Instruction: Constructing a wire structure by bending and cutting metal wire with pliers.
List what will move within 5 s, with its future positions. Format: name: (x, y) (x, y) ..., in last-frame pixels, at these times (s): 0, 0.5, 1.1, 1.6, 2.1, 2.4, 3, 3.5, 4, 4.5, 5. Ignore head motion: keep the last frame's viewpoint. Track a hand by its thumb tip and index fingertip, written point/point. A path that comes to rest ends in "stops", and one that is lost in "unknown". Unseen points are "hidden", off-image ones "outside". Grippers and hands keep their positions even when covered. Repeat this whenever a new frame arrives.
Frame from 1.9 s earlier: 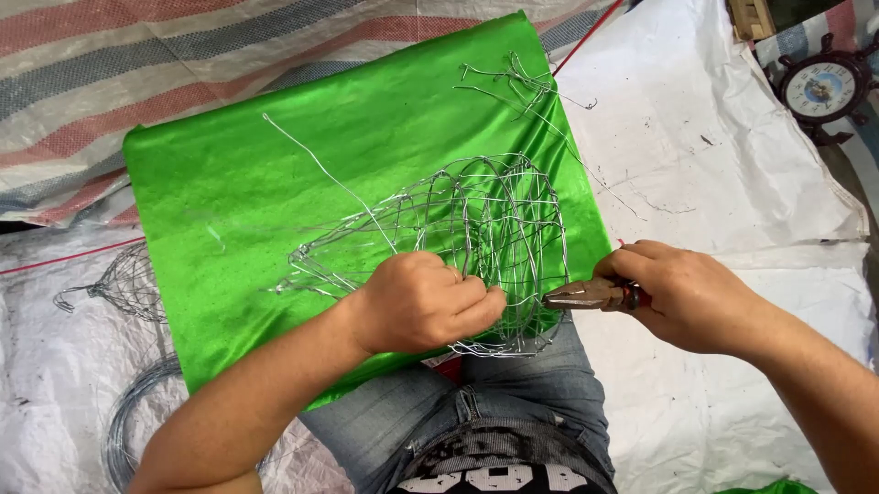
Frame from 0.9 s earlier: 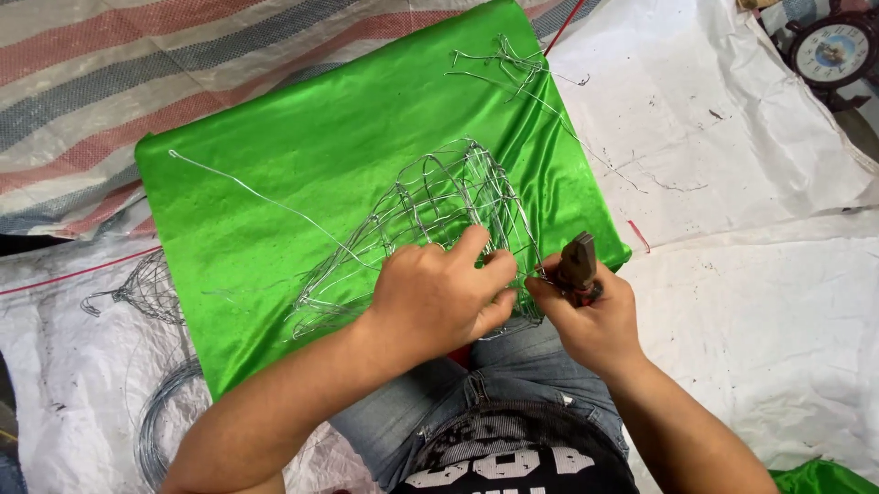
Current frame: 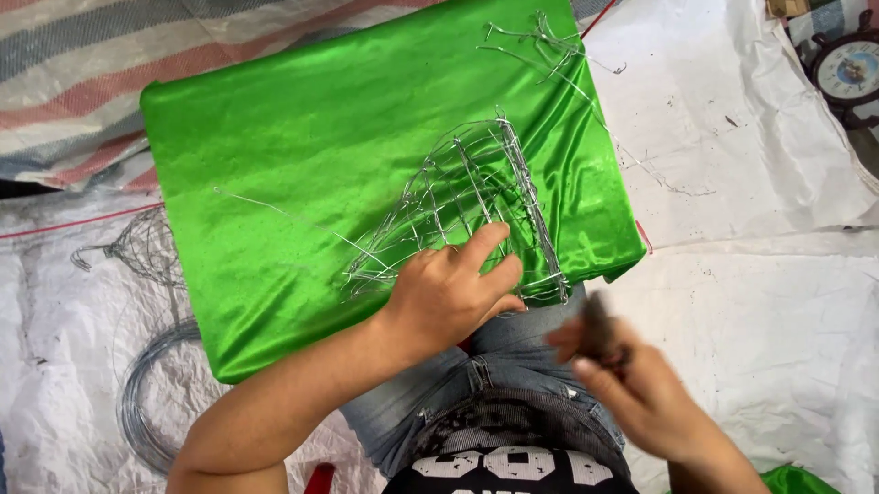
large cone-shaped wire cage: (460, 213) (458, 222) (457, 219) (457, 222) (462, 223) (464, 223) (459, 224) (455, 225) (437, 228) (439, 233) (433, 225)
pliers with red and black handles: (604, 343) (551, 335) (559, 338) (559, 333) (562, 327) (564, 326) (660, 339) (633, 292) (612, 286) (664, 245) (577, 288)
left hand: (516, 289)/(500, 263) (505, 281)/(498, 261) (503, 285)/(495, 280) (498, 294)/(494, 283) (486, 309)/(506, 296) (488, 312)/(509, 295) (515, 299)/(495, 285) (505, 299)/(491, 297) (489, 304)/(473, 295) (493, 311)/(481, 276) (487, 297)/(487, 308)
right hand: (578, 369)/(560, 337) (533, 355)/(527, 330) (538, 355)/(537, 331) (542, 343)/(555, 321) (543, 328)/(564, 313) (548, 323)/(568, 309) (651, 361)/(649, 347) (641, 308)/(639, 297) (626, 280)/(617, 262) (649, 261)/(656, 237) (533, 298)/(544, 286)

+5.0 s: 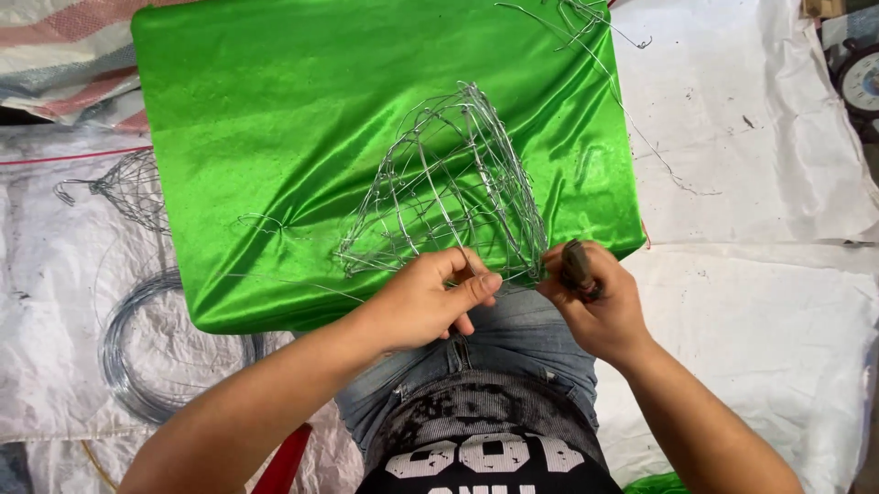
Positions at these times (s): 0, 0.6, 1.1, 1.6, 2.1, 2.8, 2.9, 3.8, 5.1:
large cone-shaped wire cage: (442, 195) (438, 198) (438, 197) (446, 180) (382, 170) (377, 160) (378, 159) (384, 158) (377, 172)
pliers with red and black handles: (582, 277) (559, 291) (561, 285) (562, 264) (519, 313) (482, 307) (478, 310) (472, 320) (487, 313)
left hand: (491, 275)/(489, 288) (488, 304)/(510, 302) (492, 303)/(507, 300) (484, 279)/(481, 258) (418, 252)/(402, 243) (416, 229)/(413, 230) (415, 229)/(412, 230) (414, 235)/(405, 237) (411, 245)/(409, 249)
right hand: (535, 283)/(549, 272) (525, 290)/(529, 288) (530, 288)/(530, 281) (518, 280)/(525, 272) (511, 343)/(499, 303) (473, 334)/(466, 294) (472, 338)/(459, 298) (468, 346)/(452, 314) (478, 342)/(462, 301)

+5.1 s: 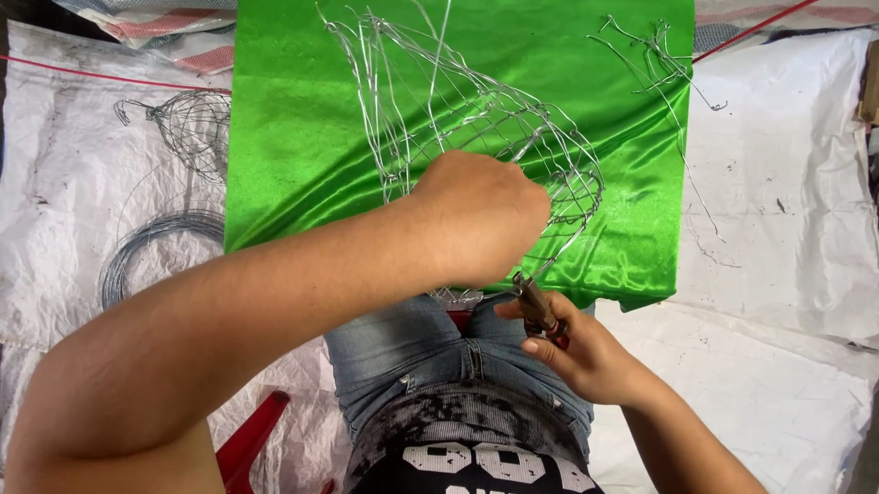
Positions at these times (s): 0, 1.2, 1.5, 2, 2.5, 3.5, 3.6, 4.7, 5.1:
large cone-shaped wire cage: (475, 158) (479, 156) (481, 156) (480, 155) (465, 156) (481, 162) (479, 156) (516, 159) (544, 201)
pliers with red and black handles: (544, 320) (572, 311) (565, 311) (565, 309) (611, 224) stops
left hand: (490, 236)/(486, 239) (508, 240)/(500, 231) (511, 244)/(505, 230) (526, 244)/(501, 230) (455, 209)/(452, 226) (459, 172)/(455, 178) (460, 158)/(458, 171) (537, 214)/(515, 231) (573, 286)/(552, 289)
right hand: (523, 347)/(513, 304) (540, 327)/(552, 296) (534, 331)/(537, 301) (544, 334)/(543, 281) (592, 234)/(605, 190) (502, 215)/(498, 188) (509, 216)/(505, 195) (538, 248)/(554, 256) (604, 153)/(592, 102)

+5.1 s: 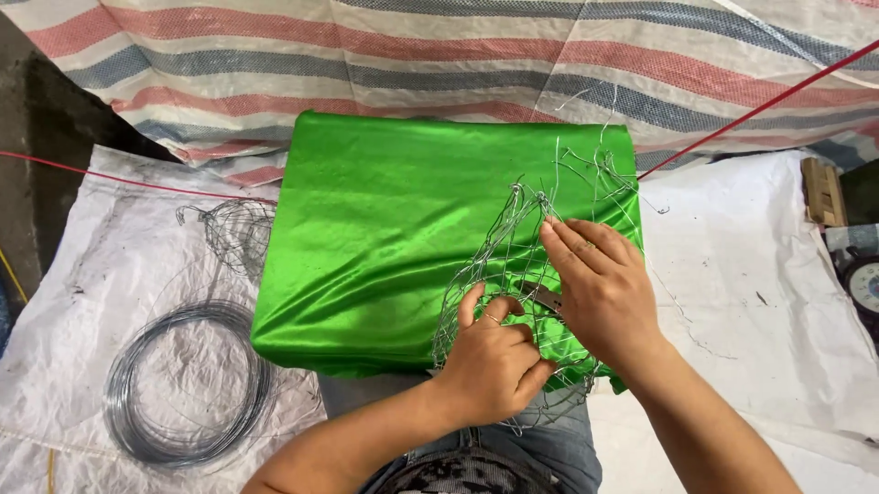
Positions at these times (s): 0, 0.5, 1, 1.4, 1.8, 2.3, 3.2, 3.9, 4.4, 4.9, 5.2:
large cone-shaped wire cage: (519, 295) (531, 293) (541, 298) stops
left hand: (550, 364)/(534, 369) (560, 392)/(532, 367) (557, 434)/(524, 377) (562, 442)/(532, 374) (559, 432)/(532, 384) (551, 397)/(532, 377) (560, 401)/(524, 385) (563, 406)/(526, 386) (567, 401)/(523, 389) (564, 400)/(522, 389) (564, 391)/(527, 380)
right hand: (558, 259)/(543, 226) (575, 249)/(572, 244) (572, 290)/(585, 290) (559, 346)/(567, 334) (565, 335)/(566, 338) (570, 333)/(575, 318) (575, 422)/(603, 368) (569, 380)/(595, 364) (576, 383)/(592, 394) (585, 360)/(595, 367) (584, 375)/(588, 371)

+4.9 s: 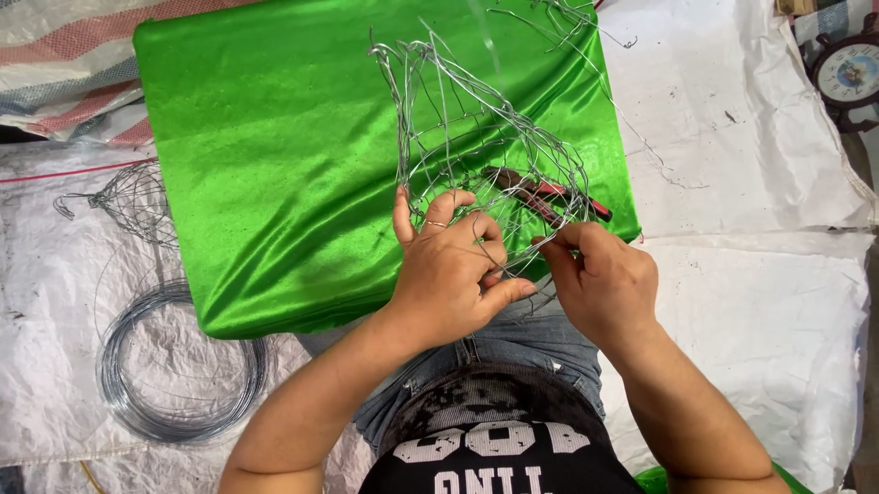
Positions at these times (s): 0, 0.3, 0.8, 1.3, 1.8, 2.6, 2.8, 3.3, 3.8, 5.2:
large cone-shaped wire cage: (488, 178) (484, 182) (486, 179) (486, 178) (475, 175) (474, 171) (470, 174) (478, 183) (479, 179) (459, 184)
left hand: (532, 289)/(485, 290) (529, 281)/(489, 279) (529, 274)/(484, 285) (512, 253)/(483, 272) (517, 243)/(480, 268) (513, 248)/(484, 264) (515, 237)/(486, 256) (521, 225)/(494, 250) (531, 211)/(509, 231) (482, 213)/(485, 206)
right hand: (550, 238)/(561, 243) (550, 255)/(554, 251) (556, 300)/(565, 316) (594, 269)/(584, 255) (531, 295)/(519, 295) (541, 274)/(541, 268) (540, 279)/(541, 279) (541, 289)/(537, 284) (499, 312)/(481, 321) (490, 226)/(513, 237)

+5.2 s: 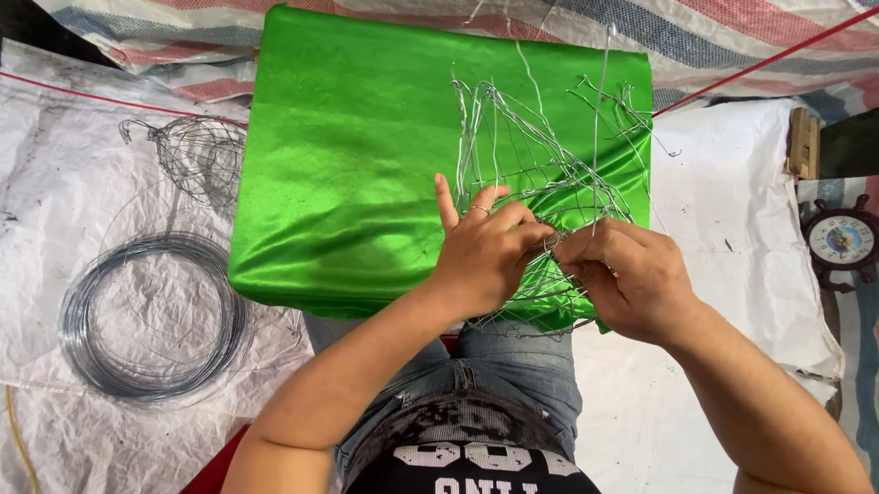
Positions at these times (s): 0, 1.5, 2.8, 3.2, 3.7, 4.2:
large cone-shaped wire cage: (533, 213) (485, 224) (491, 235) (496, 239) (492, 244) (488, 245)
left hand: (539, 245)/(542, 240) (507, 260)/(487, 264) (513, 338)/(514, 289) (500, 340)/(493, 320) (520, 337)/(500, 322) (523, 342)/(501, 324)
right hand: (561, 254)/(578, 269) (511, 272)/(508, 280) (541, 235)/(537, 228) (528, 203)/(517, 222) (516, 191)/(505, 212) (513, 180)/(490, 193)

